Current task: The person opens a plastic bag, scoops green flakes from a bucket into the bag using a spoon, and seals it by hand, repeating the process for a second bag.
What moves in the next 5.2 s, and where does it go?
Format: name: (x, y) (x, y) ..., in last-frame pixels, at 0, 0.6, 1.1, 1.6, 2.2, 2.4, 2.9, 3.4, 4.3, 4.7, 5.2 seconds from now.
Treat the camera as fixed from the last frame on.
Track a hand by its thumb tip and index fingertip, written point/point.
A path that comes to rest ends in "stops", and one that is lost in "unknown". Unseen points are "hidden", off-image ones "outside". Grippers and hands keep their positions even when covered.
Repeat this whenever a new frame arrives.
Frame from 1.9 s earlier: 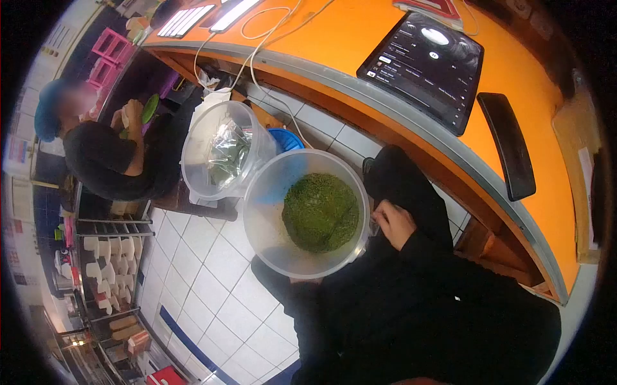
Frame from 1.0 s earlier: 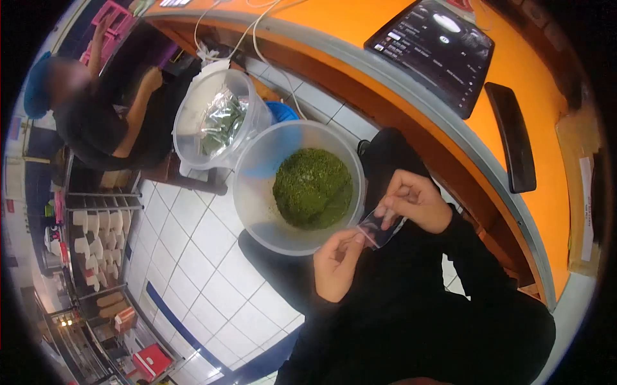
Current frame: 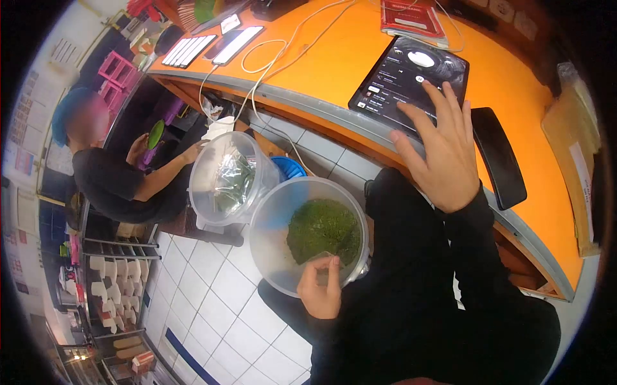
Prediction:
small clear zip bag: (324, 256) (324, 256) (329, 260) (318, 262) (318, 268) (320, 266) (310, 267) (323, 299) (320, 317) (338, 310) (335, 331)
left hand: (335, 257)/(330, 260) (336, 256)/(331, 259) (321, 257)/(319, 260) (308, 249)/(304, 253) (314, 259)/(314, 261) (311, 256)/(310, 259) (295, 258)/(309, 271) (311, 285)/(300, 277) (306, 282)/(294, 276) (319, 284)/(306, 268) (330, 301)/(310, 286)
right hand: (397, 132)/(409, 106) (390, 138)/(399, 104) (339, 259)/(335, 241) (318, 250)/(317, 246) (320, 265)/(321, 255) (320, 263)/(324, 255) (321, 266)/(316, 260) (324, 279)/(320, 276) (322, 280)/(310, 278) (325, 285)/(329, 283) (348, 321)/(342, 320)

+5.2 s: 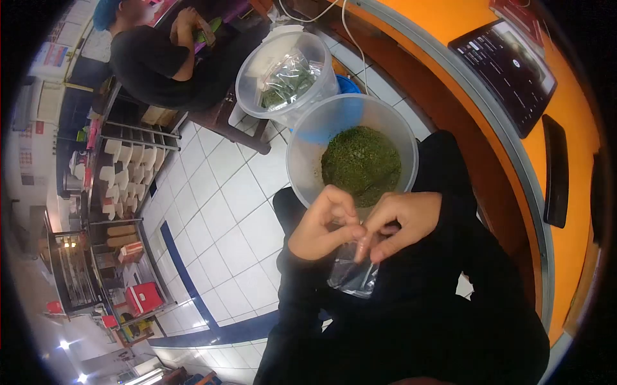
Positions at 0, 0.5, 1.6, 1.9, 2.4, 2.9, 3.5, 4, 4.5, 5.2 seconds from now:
small clear zip bag: (355, 267) (343, 214) (322, 158) (322, 159) (320, 157) (319, 157) (316, 159) (327, 158) (302, 158) (328, 165)
dark spoon: hidden hidden hidden hidden hidden hidden (346, 138) (328, 146) (343, 110) hidden
left hand: (361, 230)/(347, 206) (360, 226)/(347, 184) (341, 154)/(323, 150) (342, 156)/(323, 152) (338, 154)/(316, 151) (337, 152)/(317, 149) (336, 154)/(315, 148) (341, 156)/(317, 150) (325, 150)/(305, 147) (352, 166)/(329, 151)
right hand: (375, 260)/(366, 257) (348, 213)/(342, 217) (372, 184)/(370, 175) (376, 185)/(375, 177) (345, 161)/(346, 152) (335, 163)/(338, 161) (363, 122)/(363, 117) (349, 134)/(346, 130) (379, 101)/(379, 92) (344, 178)/(332, 156)

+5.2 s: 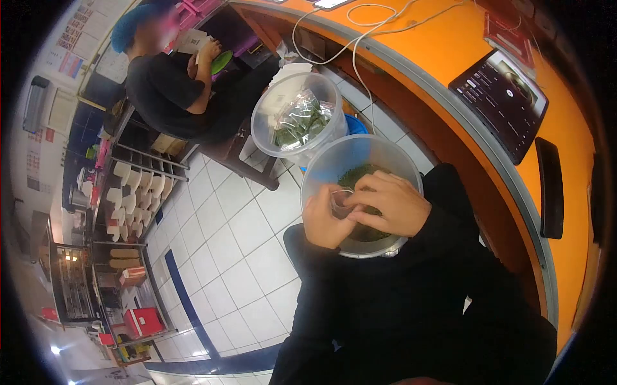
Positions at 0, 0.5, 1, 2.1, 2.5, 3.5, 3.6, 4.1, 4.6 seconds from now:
small clear zip bag: (341, 203) (342, 202) (341, 198) (359, 199) (358, 200) hidden hidden hidden (349, 191)
left hand: (363, 203)/(342, 190) (363, 208)/(345, 192) (338, 197)/(335, 190) (350, 195)/(346, 194) (350, 197)/(345, 195) (343, 198)/(339, 195) (342, 199)/(337, 197) (340, 203)/(335, 201) (341, 195)/(333, 195)
right hand: (357, 215)/(346, 195) (358, 213)/(356, 204) (364, 199)/(364, 193) (525, 190)/(527, 143) (370, 194)/(369, 176) (357, 195)/(358, 188) (356, 196)/(358, 189) (356, 195)/(357, 191) (369, 184)/(369, 181)

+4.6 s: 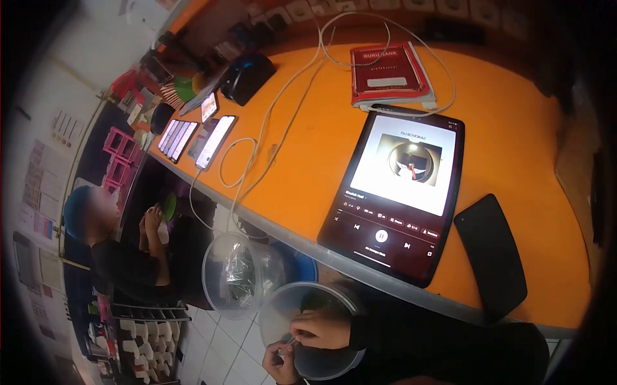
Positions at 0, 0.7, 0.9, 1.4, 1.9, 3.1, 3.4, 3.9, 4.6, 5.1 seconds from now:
small clear zip bag: (291, 342) (267, 326) (221, 297) hidden hidden hidden hidden hidden hidden hidden
small clear zip bag: hidden hidden hidden hidden hidden (377, 333) (355, 371) (303, 337) (307, 342) (290, 343)
left hand: (289, 343)/(284, 343) (270, 343)/(270, 343) (274, 343)/(276, 341) (281, 342)/(283, 339) (279, 340)/(282, 338) (281, 339)/(282, 337) (295, 344)/(296, 338) (293, 340)/(291, 335) (298, 343)/(296, 336) (293, 342)/(291, 340)
right hand: (300, 337)/(301, 333) (266, 324)/(269, 320) (211, 283)/(213, 281) (388, 311)/(389, 310) (375, 323)/(376, 322) (381, 326)/(382, 320) (366, 362)/(357, 367) (302, 329)/(295, 331) (305, 331)/(301, 334) (294, 344)/(295, 333)

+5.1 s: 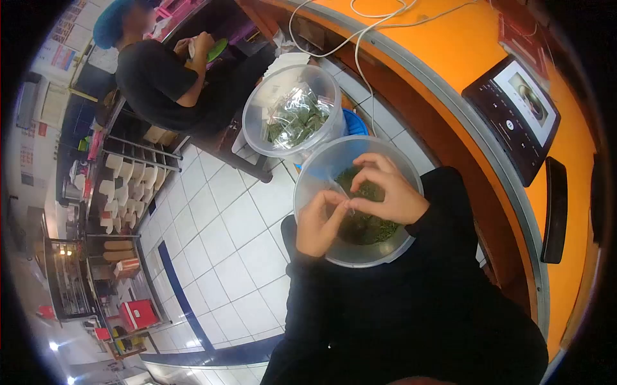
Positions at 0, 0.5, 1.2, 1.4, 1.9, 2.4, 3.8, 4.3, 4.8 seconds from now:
small clear zip bag: (345, 200) (344, 197) (344, 201) (343, 196) (340, 201) (335, 199) (343, 210) (345, 205) (377, 293)
left hand: (347, 201)/(343, 199) (349, 202)/(345, 200) (347, 211)/(343, 210) (348, 208)/(342, 210) (350, 209)/(345, 214) (341, 201)/(339, 204) (338, 204)/(341, 206) (337, 196)/(333, 202) (349, 260)/(346, 262)
right hand: (355, 201)/(360, 188) (353, 200)/(357, 194) (350, 208)/(357, 206) (352, 208)/(359, 205) (351, 211)/(359, 208) (346, 206)/(356, 202) (358, 210)/(354, 199) (362, 213)/(358, 202) (384, 251)/(381, 249)

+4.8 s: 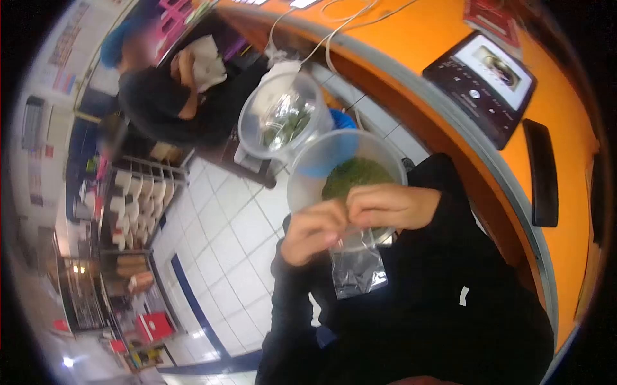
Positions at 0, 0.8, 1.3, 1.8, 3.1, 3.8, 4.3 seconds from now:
small clear zip bag: (358, 265) (346, 265) (348, 229) (341, 237) (311, 175) (307, 187) (298, 186)
left hand: (324, 231)/(327, 238) (359, 227)/(350, 212) (359, 239)/(349, 204) (358, 240)/(352, 216) (323, 177)/(304, 178) (318, 192)/(297, 182) (311, 179)/(296, 177)
right hand: (359, 223)/(358, 224) (377, 263)/(358, 267) (345, 222)/(352, 234) (339, 240)/(345, 235) (339, 186)/(340, 178) (327, 192)/(330, 186) (321, 180)/(321, 180)

